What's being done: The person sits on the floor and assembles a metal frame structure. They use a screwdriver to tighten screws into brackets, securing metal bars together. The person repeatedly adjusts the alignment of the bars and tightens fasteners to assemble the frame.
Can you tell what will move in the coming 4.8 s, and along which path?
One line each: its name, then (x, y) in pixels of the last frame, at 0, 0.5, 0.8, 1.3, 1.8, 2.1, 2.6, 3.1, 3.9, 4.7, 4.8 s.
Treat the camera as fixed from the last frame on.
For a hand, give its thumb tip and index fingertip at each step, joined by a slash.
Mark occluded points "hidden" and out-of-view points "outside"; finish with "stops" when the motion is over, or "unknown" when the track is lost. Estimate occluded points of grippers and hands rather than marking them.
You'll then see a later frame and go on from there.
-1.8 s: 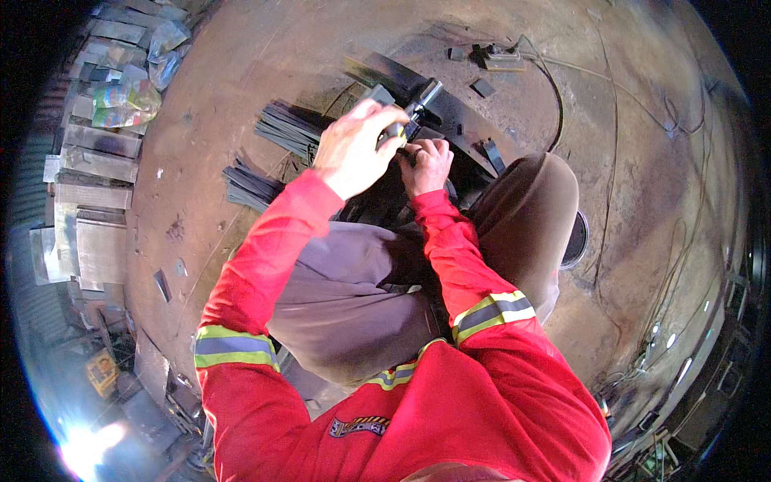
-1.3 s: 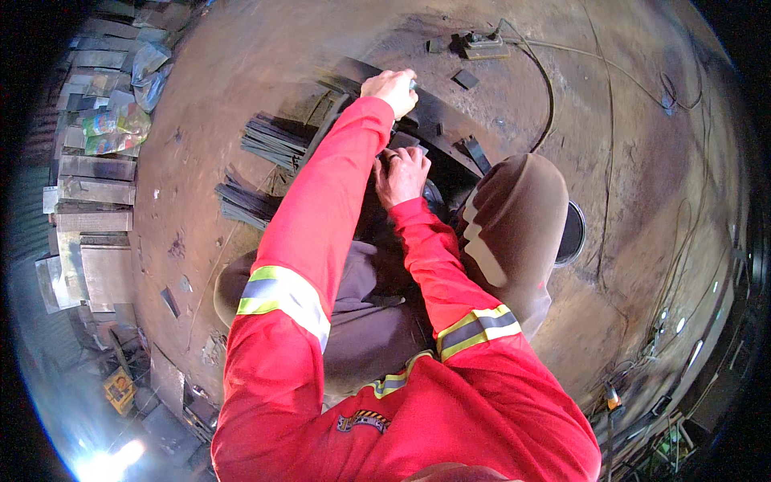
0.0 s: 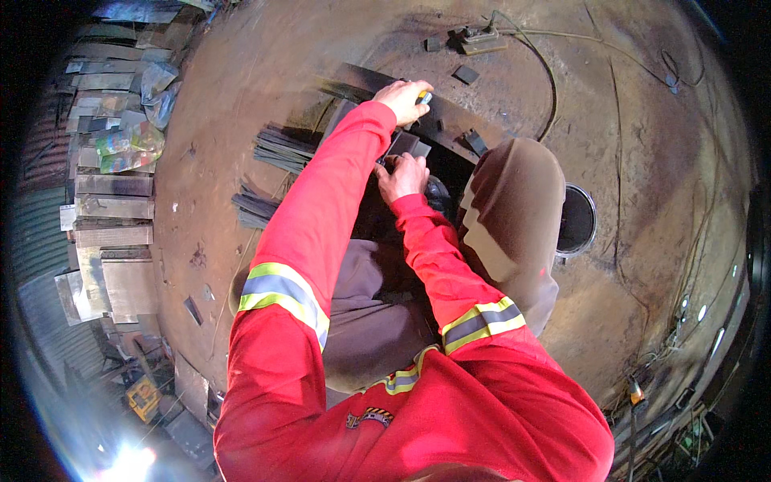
yellow and black screwdriver: (422, 98) (399, 137) (366, 201) (373, 149) (416, 94) (420, 98) (362, 186) (405, 90) (415, 96) (366, 186) (365, 188)
left hand: (428, 108)/(430, 90) (400, 153)/(402, 132) (364, 211)/(367, 196) (371, 154)/(371, 135) (423, 96)/(422, 82) (421, 105)/(424, 88) (353, 205)/(358, 189) (409, 100)/(406, 87) (428, 101)/(426, 88) (366, 202)/(368, 187) (366, 201)/(367, 185)

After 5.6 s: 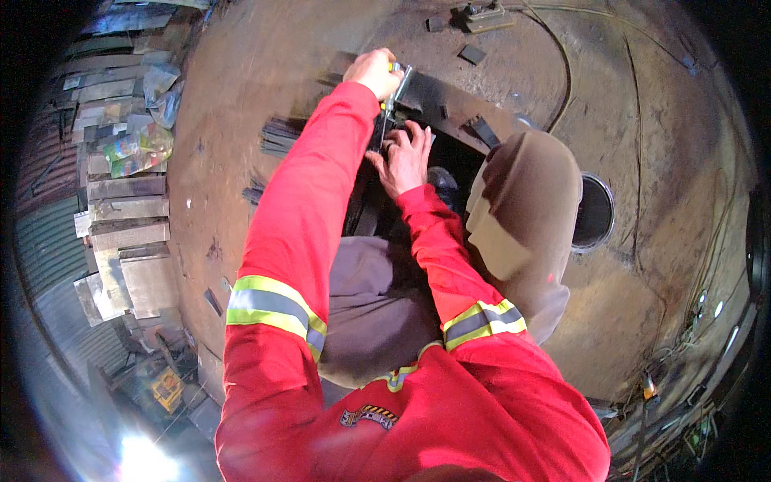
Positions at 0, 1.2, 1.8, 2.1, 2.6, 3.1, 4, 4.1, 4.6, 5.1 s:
yellow and black screwdriver: (392, 72) (399, 78) (387, 97) (384, 95) (393, 97) (298, 104) (253, 187) (286, 194) hidden hidden
left hand: (400, 73)/(390, 60) (419, 72)/(410, 76) (422, 59)/(404, 69) (417, 50)/(399, 65) (432, 50)/(418, 64) (333, 100)/(320, 106) (274, 181)/(270, 181) (295, 199)/(295, 197) (355, 175)/(347, 146) (373, 156)/(372, 147)
right hand: (370, 159)/(384, 148) (369, 163)/(380, 154) (367, 164)/(380, 155) (369, 163)/(384, 153) (370, 166)/(385, 157) (370, 162)/(382, 151) (388, 156)/(390, 137) (390, 156)/(392, 142) (388, 156)/(400, 140) (383, 164)/(387, 145)

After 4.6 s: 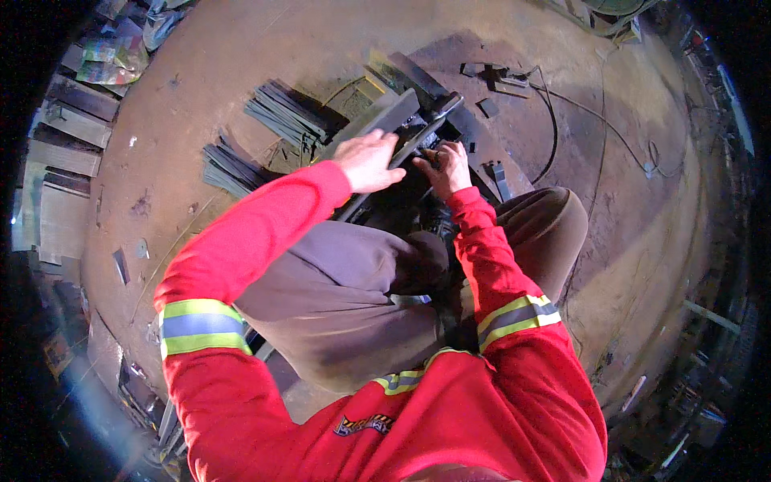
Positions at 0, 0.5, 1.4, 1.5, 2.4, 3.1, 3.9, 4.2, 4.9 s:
left hand: (395, 167)/(393, 138) (404, 158)/(406, 149) (407, 148)/(407, 146) (408, 149)/(409, 146) (408, 154)/(413, 149) (405, 157)/(415, 144) (402, 154)/(410, 144) stops

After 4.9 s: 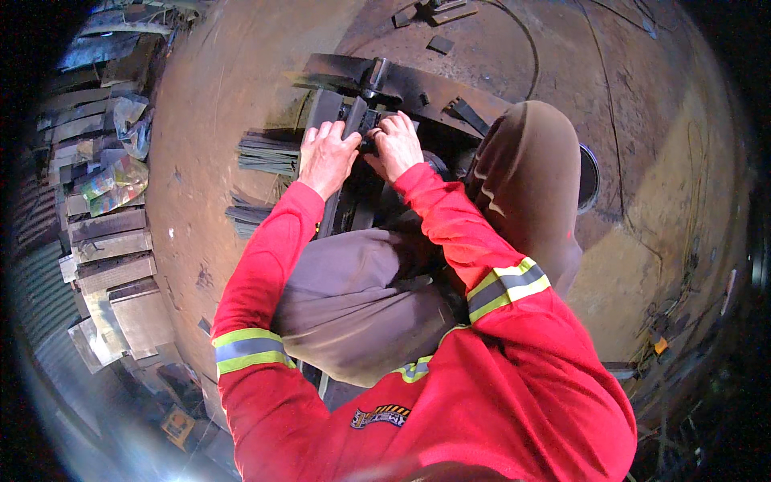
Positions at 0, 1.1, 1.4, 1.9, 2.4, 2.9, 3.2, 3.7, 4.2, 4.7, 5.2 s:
small black cylindrical fitting: (367, 142) (363, 143) (368, 143) (368, 144) (375, 141) stops
left hand: (354, 152)/(354, 140) (350, 152)/(354, 132) (324, 142)/(311, 117) (354, 167)/(344, 146) (360, 162)/(348, 150) (357, 161)/(344, 143) (358, 162)/(346, 142) (363, 156)/(351, 137) stops
right hand: (369, 156)/(371, 139) (366, 157)/(367, 142) (367, 155)/(378, 144) (368, 150)/(373, 131) (372, 151)/(383, 138) (373, 151)/(382, 137) (377, 148)/(385, 136) (384, 149)/(394, 137) (379, 151)/(383, 134) (379, 152)/(380, 137) (372, 150)/(381, 135)

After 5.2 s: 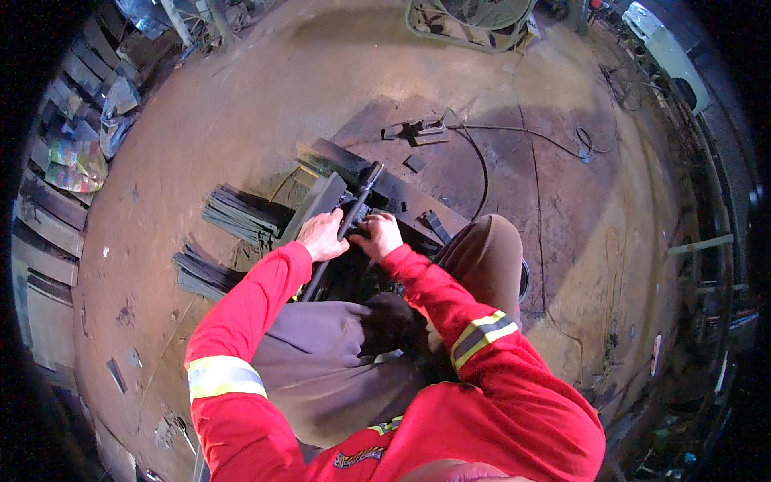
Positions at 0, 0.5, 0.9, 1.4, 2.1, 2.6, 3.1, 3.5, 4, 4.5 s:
left hand: (343, 239)/(334, 223) (343, 239)/(334, 223) (343, 239)/(335, 223) (341, 240)/(333, 224) (338, 241)/(330, 223) (332, 253)/(325, 227) (330, 248)/(325, 225) stops

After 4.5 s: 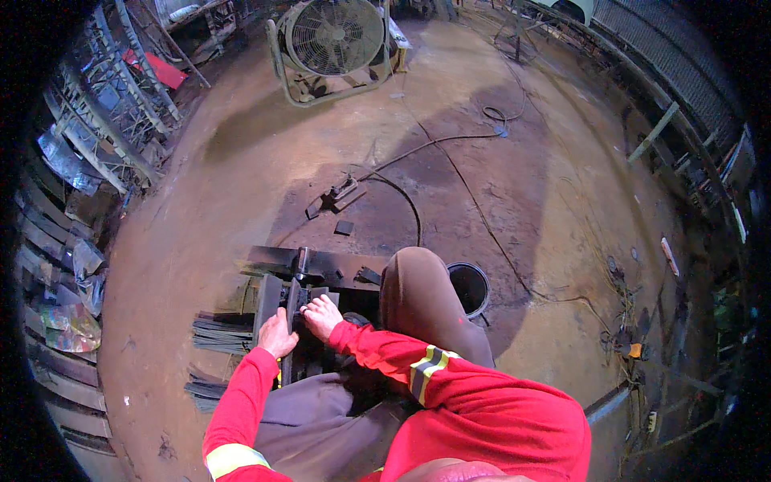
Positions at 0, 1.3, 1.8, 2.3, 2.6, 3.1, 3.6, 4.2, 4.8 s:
small black cylindrical fitting: (304, 313) (303, 315) (306, 315) (306, 308) (312, 309) (316, 314) (314, 328) (309, 421) (308, 416)
left hand: (294, 333)/(282, 317) (294, 332)/(283, 319) (296, 332)/(286, 320) (295, 332)/(285, 321) (295, 331)/(284, 316) (291, 335)/(280, 317) (258, 457)/(260, 459) (273, 469)/(258, 467) outside
right hand: (305, 320)/(304, 311) (306, 320)/(308, 311) (308, 323)/(314, 313) (309, 324)/(315, 308) (311, 322)/(314, 308) (316, 322)/(320, 312) (311, 329)/(315, 331) (310, 427)/(313, 420) (310, 423)/(312, 417)

